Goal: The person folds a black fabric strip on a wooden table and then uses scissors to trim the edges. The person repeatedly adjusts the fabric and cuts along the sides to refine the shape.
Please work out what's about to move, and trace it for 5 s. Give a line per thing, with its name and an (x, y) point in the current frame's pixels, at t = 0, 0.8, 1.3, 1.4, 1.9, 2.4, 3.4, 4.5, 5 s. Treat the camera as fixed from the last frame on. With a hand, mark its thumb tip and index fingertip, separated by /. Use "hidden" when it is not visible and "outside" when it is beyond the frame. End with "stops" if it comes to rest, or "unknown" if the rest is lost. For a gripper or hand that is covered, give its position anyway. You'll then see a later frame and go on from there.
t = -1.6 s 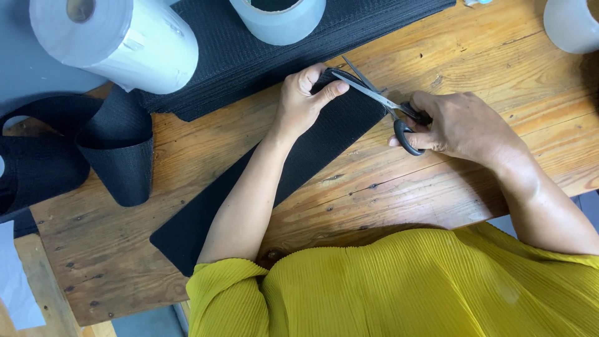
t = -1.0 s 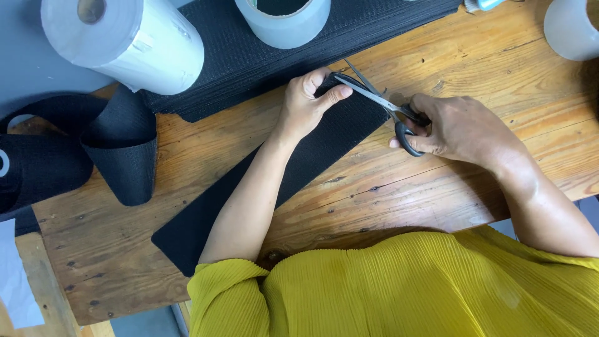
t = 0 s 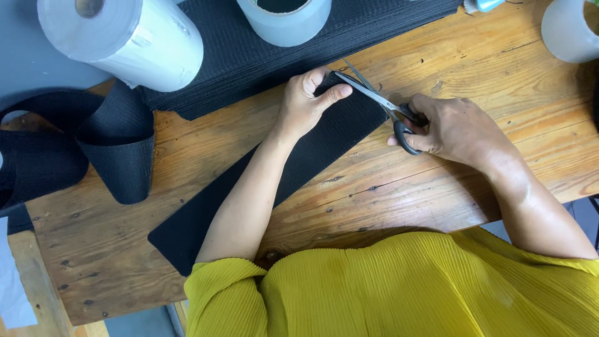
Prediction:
black-handled scissors: (388, 105) (389, 102) (385, 98) (384, 98) (384, 99) (382, 97) (381, 95) (378, 92) (378, 89)
left hand: (350, 88)/(351, 76) (350, 89)/(351, 80) (350, 89)/(352, 82) (350, 90)/(353, 78) (350, 91)/(353, 78) (352, 91)/(353, 81) (353, 91)/(351, 90) (357, 92)/(351, 92) (360, 92)/(345, 99)
right hand: (389, 143)/(418, 129) (396, 129)/(419, 120) (388, 134)/(417, 117) (393, 130)/(416, 114) (394, 129)/(416, 115) (393, 123)/(412, 117) (394, 120)/(408, 112) (398, 113)/(404, 106) (397, 111)/(405, 101)

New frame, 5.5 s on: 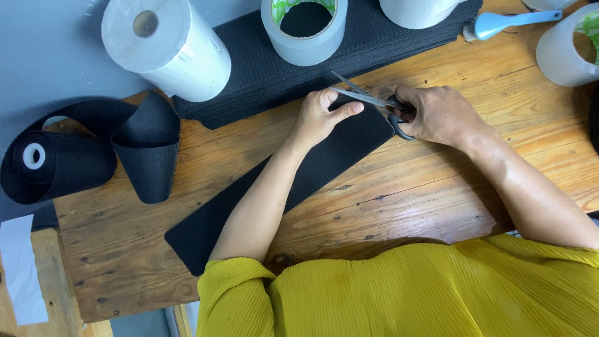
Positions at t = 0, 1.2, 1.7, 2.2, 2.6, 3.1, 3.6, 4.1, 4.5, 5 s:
left hand: (370, 104)/(352, 115) (363, 107)/(359, 107) (364, 107)/(357, 107) (364, 107)/(362, 105) (368, 108)/(344, 119) (366, 108)/(363, 105) (368, 107)/(359, 109) (359, 108)/(345, 116) (360, 108)/(339, 120) (364, 108)/(358, 107)
right hand: (397, 124)/(407, 117) (397, 121)/(404, 106) (398, 120)/(406, 103) (396, 119)/(404, 104) (397, 120)/(405, 103) (397, 117)/(403, 102) (396, 116)/(407, 99) (393, 114)/(410, 94) (392, 116)/(407, 97) (404, 108)/(416, 101)

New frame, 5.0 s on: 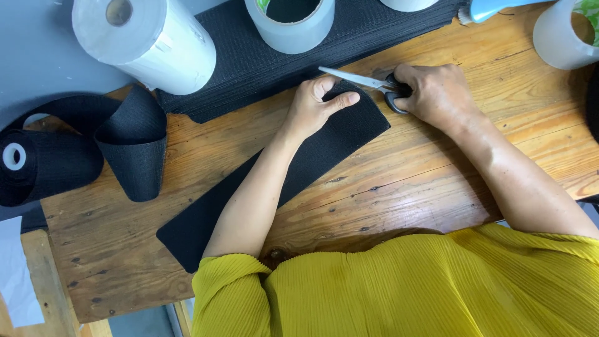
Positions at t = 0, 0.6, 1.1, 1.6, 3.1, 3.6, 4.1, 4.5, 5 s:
black-handled scissors: (376, 84) (411, 57) (392, 82) (407, 80) (394, 106) (384, 125) (383, 129) stops
black fabric strip: (291, 168) (290, 171) (291, 189) (291, 192) (288, 193) stops
left hand: (357, 96)/(351, 96) (359, 101)/(330, 109) (367, 128)/(347, 131) (367, 134)/(360, 130) stops
right hand: (398, 96)/(410, 88) (388, 100)/(400, 87) (377, 115)/(382, 99) (380, 111)/(388, 96) (408, 137)/(411, 123) (401, 144)/(398, 117) (400, 152)/(397, 122) (397, 147)/(407, 132) (386, 159)/(401, 138)

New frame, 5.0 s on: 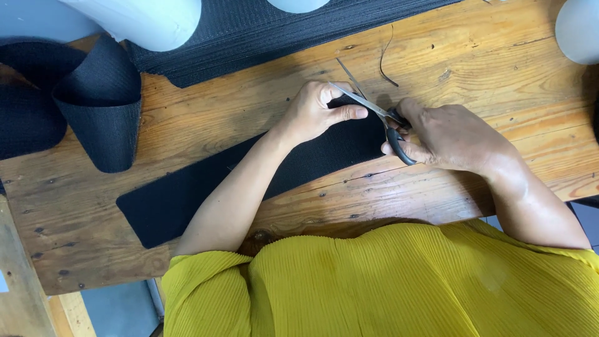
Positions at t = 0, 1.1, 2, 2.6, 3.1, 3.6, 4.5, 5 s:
black-handled scissors: (382, 112) (383, 104) (384, 102) (387, 101) (387, 100) (387, 99) (408, 84) (399, 101)
left hand: (366, 115)/(364, 110) (366, 115)/(370, 103) (367, 113)/(370, 102) (366, 113)/(369, 100) (367, 112)/(369, 98) (367, 111)/(370, 97) (368, 113)/(363, 106) (368, 115)/(370, 104)
right hand: (387, 145)/(405, 123) (411, 135)/(416, 112) (406, 128)/(422, 111) (410, 128)/(422, 109) (411, 126)/(422, 109) (410, 128)/(420, 104) (420, 119)/(438, 98) (429, 124)/(453, 114)

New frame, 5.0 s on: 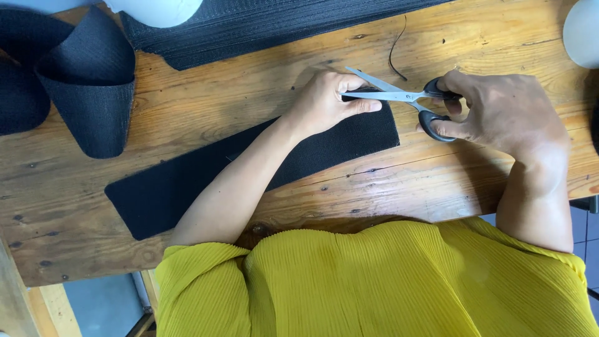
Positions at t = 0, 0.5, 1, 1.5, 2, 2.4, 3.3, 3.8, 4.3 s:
black-handled scissors: (408, 97) (407, 98) (406, 97) (434, 69) (404, 74) (401, 110) (409, 93) (421, 82) (413, 86)
left hand: (379, 110)/(381, 98) (380, 110)/(374, 105) (380, 110)/(373, 107) (379, 111)/(373, 103) (378, 113)/(372, 107) (381, 115)/(365, 110) (365, 109)/(364, 102) (358, 115)/(362, 114) (371, 103)/(367, 99)
right hand: (438, 122)/(463, 113) (435, 123)/(455, 110) (435, 121)/(457, 110) (445, 103)/(454, 85) (381, 101)/(397, 80) (375, 114)/(389, 94) (379, 113)/(398, 88) (394, 112)/(405, 95) (422, 125)/(444, 92)

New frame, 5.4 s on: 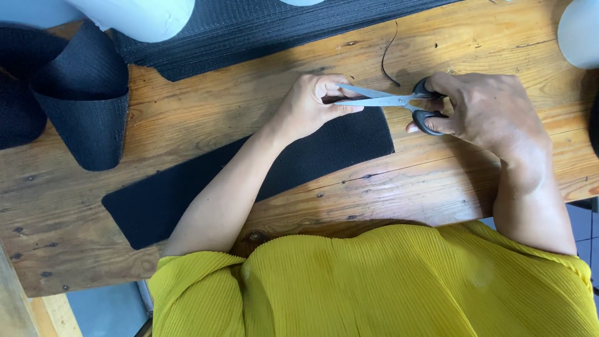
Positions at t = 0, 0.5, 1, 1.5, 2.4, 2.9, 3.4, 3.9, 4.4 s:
black-handled scissors: (401, 101) (399, 99) (398, 95) (398, 97) (401, 95) (399, 95) (402, 94) (425, 70) (443, 49)
left hand: (360, 114)/(361, 100) (361, 112)/(365, 100) (360, 109)/(364, 95) (361, 110)/(363, 100) (361, 110)/(364, 99) (361, 110)/(365, 97) (362, 110)/(361, 101) (362, 108)/(359, 104) (357, 100)/(354, 94)
right hand: (423, 122)/(444, 106) (419, 119)/(435, 95) (415, 114)/(439, 98) (418, 112)/(436, 97) (416, 107)/(445, 98) (411, 110)/(439, 95) (416, 103)/(443, 90) (427, 94)/(445, 83) (458, 73)/(477, 49)

